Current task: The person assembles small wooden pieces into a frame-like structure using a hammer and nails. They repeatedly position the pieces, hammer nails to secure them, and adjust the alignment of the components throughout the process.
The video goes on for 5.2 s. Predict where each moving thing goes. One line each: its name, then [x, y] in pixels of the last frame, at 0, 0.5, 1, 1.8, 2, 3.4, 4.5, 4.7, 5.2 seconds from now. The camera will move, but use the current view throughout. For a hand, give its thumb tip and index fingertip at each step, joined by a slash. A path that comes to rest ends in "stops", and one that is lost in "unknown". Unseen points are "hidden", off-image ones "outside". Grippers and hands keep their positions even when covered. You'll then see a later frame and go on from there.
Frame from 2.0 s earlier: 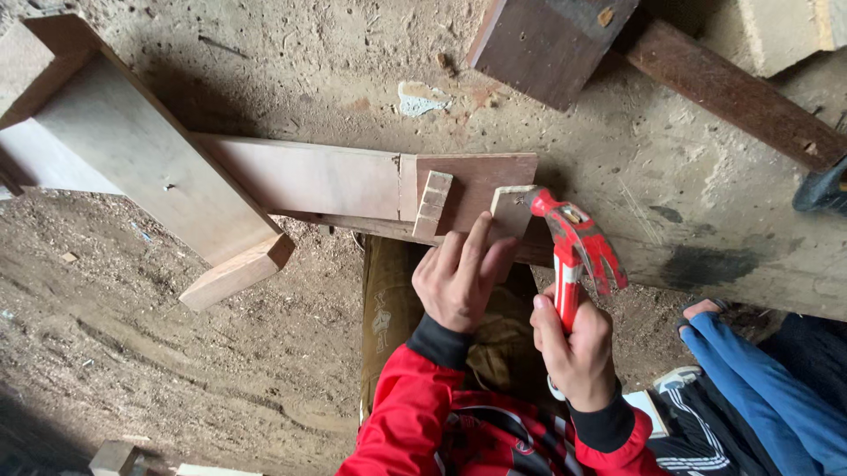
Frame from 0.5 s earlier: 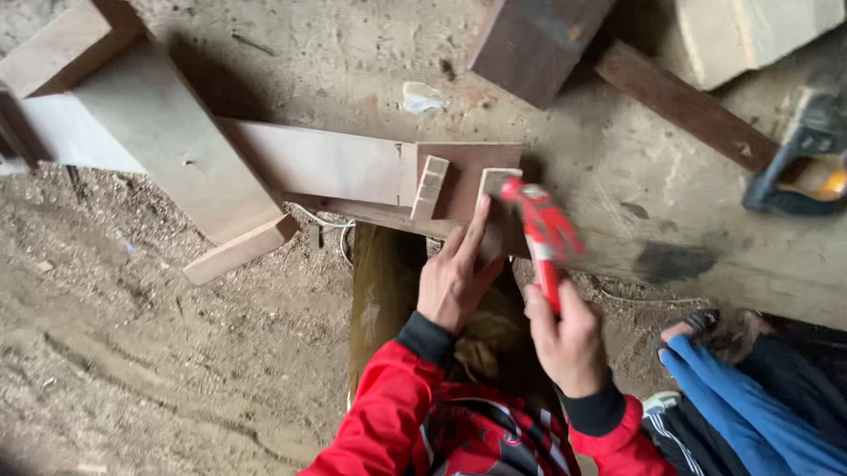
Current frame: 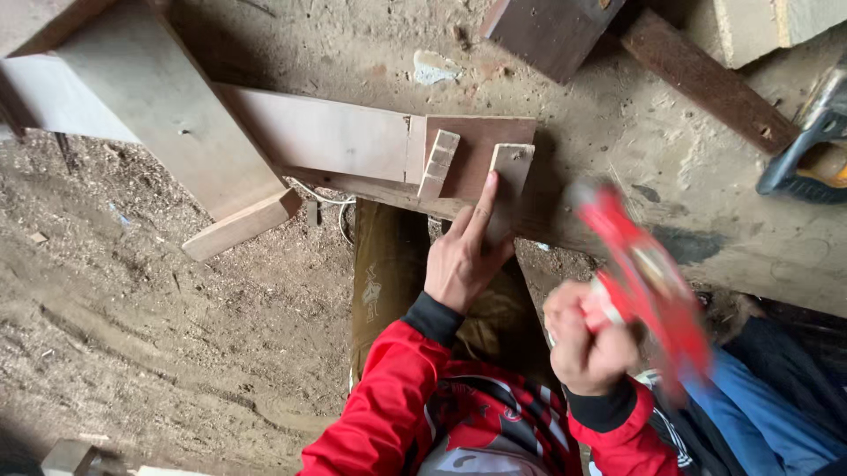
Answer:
red claw hammer: [625, 288] [579, 242] [555, 241] [615, 257] [560, 216] [666, 202] [665, 186] [635, 198] [585, 291]
cross-shaped wooden frame assembly: [172, 119] [170, 120] [161, 129] [151, 130] [159, 112] [543, 10] [283, 95] [306, 95] [295, 95]
right hand: [566, 288]/[561, 286] [540, 272]/[543, 283] [546, 276]/[544, 290] [568, 273]/[561, 276] [539, 252]/[546, 267] [625, 248]/[616, 254] [589, 199]/[595, 218] [573, 215]/[574, 235] [558, 316]/[548, 320]

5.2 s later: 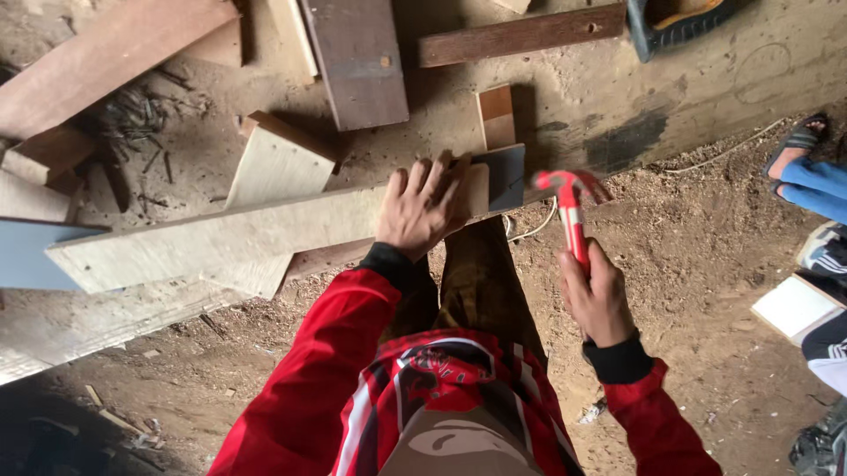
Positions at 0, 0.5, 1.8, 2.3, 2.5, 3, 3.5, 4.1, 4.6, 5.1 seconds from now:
red claw hammer: [572, 218] [573, 217] [528, 242] [529, 236] [539, 242] [547, 200] [584, 204] [532, 189] [494, 250] [535, 241]
cross-shaped wooden frame assembly: [271, 227] [282, 226] [262, 230] [255, 232] [245, 214] [249, 201] [223, 200] [257, 242] [257, 242] [403, 249]
left hand: [446, 211]/[454, 173] [470, 203]/[475, 165] [443, 214]/[448, 172] [433, 204]/[444, 154] [427, 191]/[438, 145] [432, 181]/[445, 138] [456, 206]/[451, 137] [217, 364]/[205, 353] [202, 285]/[201, 271] [223, 300]/[227, 293]
right hand: [561, 253]/[560, 261] [579, 257]/[580, 256] [535, 278]/[540, 266] [537, 262]/[543, 258] [541, 253]/[542, 247] [550, 229]/[560, 230] [575, 240]/[585, 234] [527, 224]/[543, 236] [494, 278]/[508, 279] [515, 258]/[518, 261]

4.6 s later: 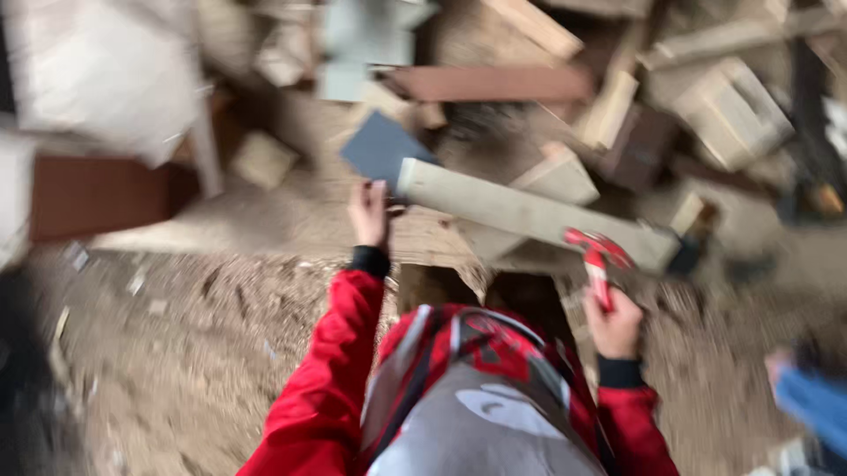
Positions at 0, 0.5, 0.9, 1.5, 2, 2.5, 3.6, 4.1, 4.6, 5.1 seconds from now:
red claw hammer: [597, 271] [618, 295] [634, 300] [642, 312] [636, 297] [642, 300] [660, 289] [665, 274] [668, 269] [679, 265]
cross-shaped wooden frame assembly: [523, 212] [527, 237] [488, 271] [503, 268] [487, 268] [498, 255] [498, 245] [501, 222] [509, 224] [521, 225]
left hand: [375, 185]/[374, 180] [383, 201]/[386, 200] [329, 257]/[344, 264] [351, 222]/[355, 239] [331, 218]/[346, 235] [318, 238]/[338, 221] [463, 270]/[443, 265] [464, 236]/[475, 250] [471, 241]/[479, 253] [469, 228]/[451, 192]
right hand: [587, 292]/[596, 302] [596, 301]/[595, 308] [616, 277]/[613, 288] [624, 285]/[624, 294] [614, 281]/[619, 288] [621, 279]/[622, 286] [632, 274]/[632, 278] [645, 246]/[639, 253] [652, 238]/[644, 245] [666, 244]/[665, 253]

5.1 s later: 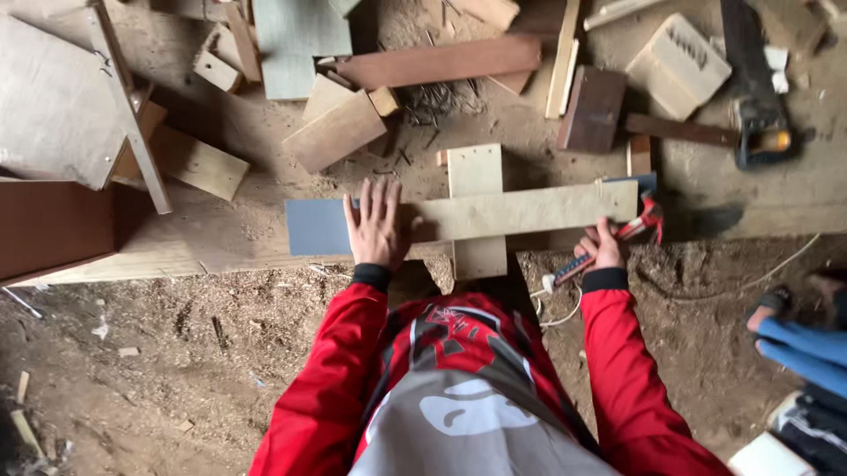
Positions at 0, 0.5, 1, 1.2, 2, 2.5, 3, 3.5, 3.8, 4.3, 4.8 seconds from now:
red claw hammer: [625, 231] [623, 250] [637, 216] [624, 214] [622, 210] [662, 239] [682, 261] [695, 211] [677, 181] [694, 136] [669, 147]
cross-shaped wooden frame assembly: [478, 214] [482, 234] [477, 193] [473, 189] [468, 189] [447, 185] [448, 238] [432, 277] [438, 287] [438, 305] [439, 289]
left hand: [423, 220]/[402, 187] [428, 251]/[411, 210] [413, 224]/[411, 172] [413, 216]/[409, 163] [391, 216]/[375, 156] [382, 216]/[365, 161] [393, 283]/[371, 237] [389, 338]/[361, 301] [400, 351]/[370, 315] [391, 376]/[364, 341] [356, 421]/[345, 376]
right hand: [611, 214]/[610, 223] [605, 234]/[605, 238] [615, 207]/[615, 212] [606, 195]/[603, 202] [597, 197]/[600, 209] [619, 245]/[618, 246] [635, 275]/[636, 281] [639, 225]/[640, 236] [627, 193]/[631, 199] [645, 152]/[647, 157] [629, 170]/[642, 159]

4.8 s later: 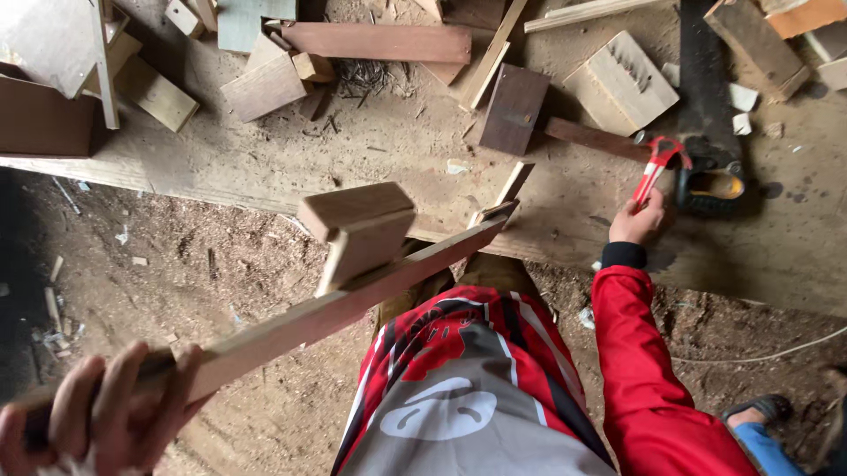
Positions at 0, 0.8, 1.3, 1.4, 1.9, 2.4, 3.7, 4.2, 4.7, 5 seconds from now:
red claw hammer: [650, 177] [750, 258] [750, 258] [750, 258] [750, 258] [750, 258] [750, 258] [708, 317] [395, 311] [404, 283]
cross-shaped wooden frame assembly: [364, 280] [427, 285] [466, 218] [475, 218] [543, 239] [506, 252] [490, 257] [490, 257] [490, 257] [528, 231]
left hand: [190, 400]/[179, 359] [250, 304]/[242, 289] [335, 249]/[315, 240] [334, 243]/[318, 236] [386, 230]/[375, 220] [444, 244]/[436, 207] [350, 290]/[343, 279] [344, 289]/[335, 274] [384, 257]/[377, 222] [422, 234]/[448, 205]
right hand: [628, 189]/[647, 179] [583, 235]/[570, 231] [651, 244]/[688, 228] [655, 238]/[699, 220] [689, 247]/[720, 239] [591, 239]/[610, 223] [713, 279]/[729, 273] [744, 276]/[768, 273] [449, 303]/[461, 307] [438, 289]/[438, 299]

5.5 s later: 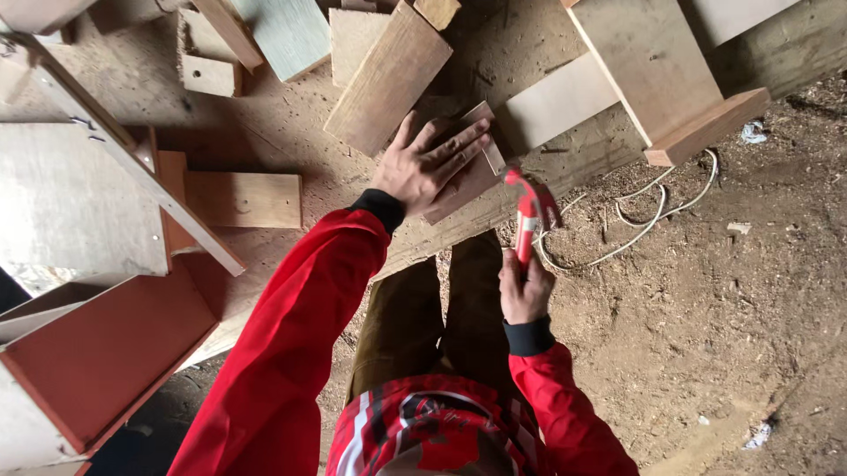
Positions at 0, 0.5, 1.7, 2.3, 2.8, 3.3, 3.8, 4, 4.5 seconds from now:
red claw hammer: [528, 225] [559, 243] [525, 249] [547, 217] [586, 263] [565, 271] [530, 254] [536, 221] [472, 227]
cross-shaped wooden frame assembly: [642, 59] [655, 62] [656, 61] [661, 55] [625, 66] stops
left hand: [463, 183]/[483, 137] [473, 176]/[497, 138] [481, 178]/[502, 134] [475, 173]/[499, 140] [364, 241]/[368, 221] [372, 241]/[361, 212] [378, 239]/[367, 208] [378, 241]/[366, 210] [367, 239]/[361, 214]
right hand: [511, 257]/[508, 263] [545, 271]/[552, 252] [549, 260]/[548, 262] [558, 250]/[564, 236] [588, 247]/[590, 236] [575, 243]/[597, 233] [581, 258]/[575, 264] [598, 255]/[592, 264] [522, 253]/[530, 253]

